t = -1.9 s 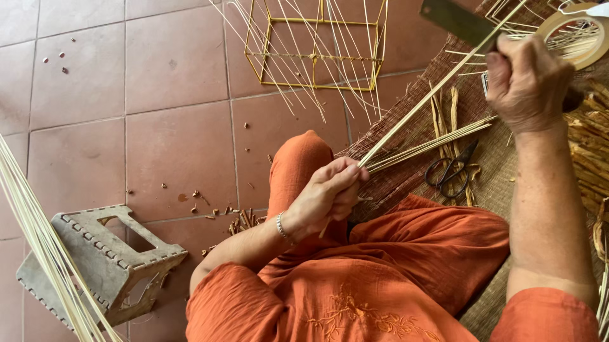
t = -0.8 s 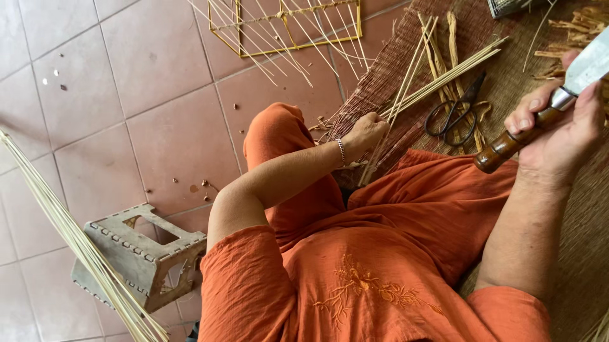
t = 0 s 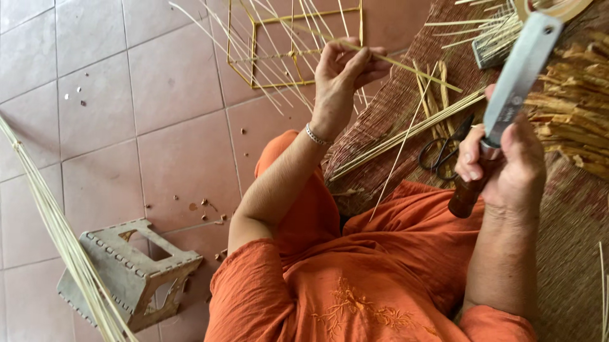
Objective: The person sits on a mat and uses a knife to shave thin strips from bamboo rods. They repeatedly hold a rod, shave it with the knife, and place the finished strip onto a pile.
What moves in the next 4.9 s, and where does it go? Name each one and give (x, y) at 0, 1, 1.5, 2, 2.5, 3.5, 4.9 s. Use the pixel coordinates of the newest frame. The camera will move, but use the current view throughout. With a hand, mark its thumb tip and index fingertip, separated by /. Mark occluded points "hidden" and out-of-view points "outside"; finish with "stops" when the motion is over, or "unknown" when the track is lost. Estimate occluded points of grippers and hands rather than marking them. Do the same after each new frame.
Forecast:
cleaver knife with wooden handle: (501, 119) (455, 130) (454, 149) (460, 155) (457, 156) (445, 161) (446, 151)
yellow-green bamboo strip: (381, 57) (343, 97) (350, 93) (355, 94) (360, 98) (356, 104) (375, 128)
left hand: (359, 51)/(359, 43) (420, 117)/(419, 110) (419, 138)/(427, 127) (422, 142)/(427, 134) (422, 145)/(428, 138) (415, 148)/(419, 143) (421, 156)/(421, 145)
right hand: (513, 129)/(491, 103) (472, 139)/(435, 108) (466, 167)/(435, 132) (471, 173)/(438, 141) (467, 177)/(438, 142) (457, 181)/(432, 151) (460, 167)/(432, 150)

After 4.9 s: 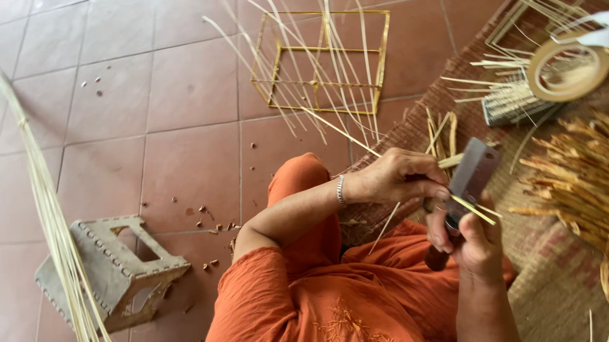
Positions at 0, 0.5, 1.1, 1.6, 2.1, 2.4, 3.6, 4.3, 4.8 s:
cleaver knife with wooden handle: (463, 198) (468, 198) (504, 204) (463, 195) (466, 199) (464, 184) hidden (459, 244) (530, 213)
yellow-green bamboo strip: (400, 166) (425, 183) (470, 190) (476, 208) (488, 214) (513, 221) (422, 199) outside hidden
left hand: (440, 199)/(441, 189) (438, 198)/(444, 192) (433, 176)/(426, 175) (442, 192)/(437, 190) (442, 192)/(442, 191) (443, 166)/(446, 160) (398, 220)/(397, 226) outside outside
right hand: (476, 214)/(449, 195) (478, 220)/(442, 211) (514, 223)/(474, 184) (476, 215)/(461, 188) (478, 212)/(452, 189) (473, 195)/(458, 183) (591, 150)/(579, 148) (518, 189)/(497, 179) (545, 218)/(524, 204)

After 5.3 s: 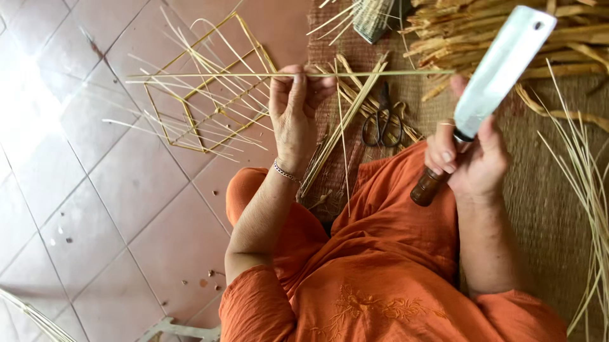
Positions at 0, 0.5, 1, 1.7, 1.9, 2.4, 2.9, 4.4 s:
cleaver knife with wooden handle: (479, 109) (436, 106) (413, 123) (413, 126) (415, 126) (416, 126) (410, 128) (411, 123)
slender cream bamboo strip: (290, 75) (312, 78) (310, 114) (310, 111) (312, 110) (313, 111) (314, 113) (310, 118)
left hand: (295, 76)/(300, 68) (348, 111)/(351, 113) (375, 130)/(380, 113) (378, 128)/(382, 121) (380, 129)/(384, 123) (378, 128)/(385, 123) (381, 128)/(386, 123) (377, 128)/(377, 122)
right hand: (491, 115)/(452, 79) (451, 115)/(414, 95) (429, 138)/(389, 113) (428, 144)/(390, 121) (430, 145)/(391, 123) (431, 144)/(392, 122) (424, 140)/(388, 118) (428, 138)/(389, 121)

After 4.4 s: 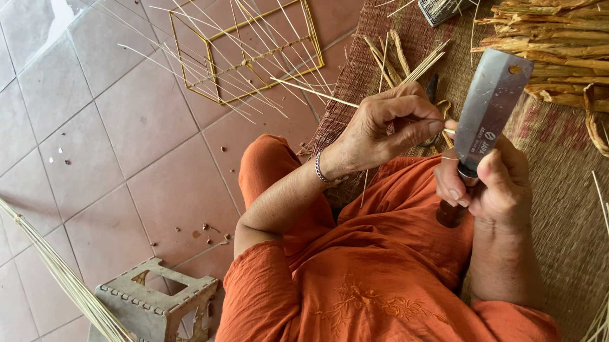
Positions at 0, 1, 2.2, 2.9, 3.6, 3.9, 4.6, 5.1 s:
cleaver knife with wooden handle: (479, 136) (465, 129) (479, 124) (450, 124) (456, 126) (441, 140) (413, 239) (440, 246)
slender cream bamboo strip: (363, 107) (369, 114) (379, 121) (375, 122) (392, 122) (389, 132) (344, 238) (357, 241)
left hand: (434, 133)/(436, 127) (441, 132)/(439, 130) (421, 126)/(416, 126) (425, 131)/(427, 123) (409, 131)/(412, 126) (404, 143)/(413, 132) (323, 264)/(331, 249) (342, 265)/(345, 247)
right hand: (494, 156)/(452, 128) (479, 147)/(454, 140) (494, 134)/(440, 120) (470, 128)/(441, 115) (472, 135)/(427, 123) (456, 152)/(421, 133) (426, 268)/(389, 252) (446, 252)/(373, 243)

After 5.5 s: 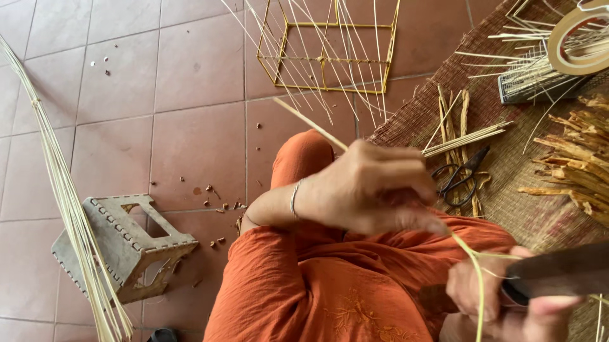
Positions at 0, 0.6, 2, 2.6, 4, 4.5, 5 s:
cleaver knife with wooden handle: (528, 280) (583, 217) (493, 192) (494, 172) (449, 173) (443, 176) (474, 172)
slender cream bamboo strip: (447, 231) (472, 191) (469, 192) (446, 188) (453, 216) (453, 219) (542, 180)
left hand: (436, 241)/(420, 215) (459, 181)/(419, 158) (434, 182)/(406, 169) (426, 163)/(391, 157) (439, 166)/(435, 155) (438, 177)/(439, 174) (432, 155)/(435, 151)
right hand: (570, 293)/(497, 315) outside/(581, 207) (504, 203)/(469, 187) (512, 169)/(480, 158) (465, 167)/(442, 173) (455, 169)/(435, 170) (488, 168)/(473, 178)

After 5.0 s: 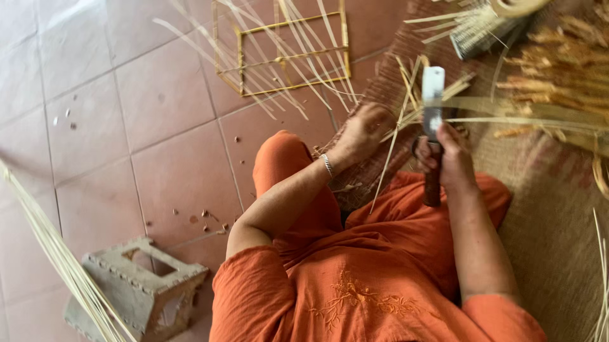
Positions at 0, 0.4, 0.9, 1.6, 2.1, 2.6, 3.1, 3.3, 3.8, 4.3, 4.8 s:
cleaver knife with wooden handle: (433, 131) (438, 142) (453, 161) (464, 157) (474, 154) (482, 153) (471, 139) (484, 145) (478, 169) (474, 171) (487, 153)
thin pale bamboo strip: (393, 138) (393, 138) (393, 138) (393, 138) (393, 138) (393, 138) (393, 138) (393, 138) (393, 138) (397, 128) (375, 78)
slender cream bamboo strip: (495, 120) (527, 140) (531, 49) outside outside hidden hidden hidden hidden hidden hidden
loose bunch of shaved bamboo strips: (603, 285) (603, 285) (603, 285) (603, 285) (603, 285) outside outside stops
left hand: (390, 127)/(393, 122) (400, 143)/(406, 137) (439, 112)/(443, 104) (595, 203)/outside (608, 307)/outside outside outside (549, 222)/outside (396, 120)/(386, 130) (395, 90)/(393, 95) (312, 46)/(314, 54)
right hand: (444, 123)/(434, 137) (456, 134)/(423, 127) (467, 146)/(437, 142) (486, 151)/(461, 151) (483, 152)/(467, 158) (495, 148)/(478, 152) (484, 136)/(465, 145) (493, 146)/(473, 153) (499, 164)/(473, 152) (493, 163)/(463, 152) (508, 156)/(469, 133)

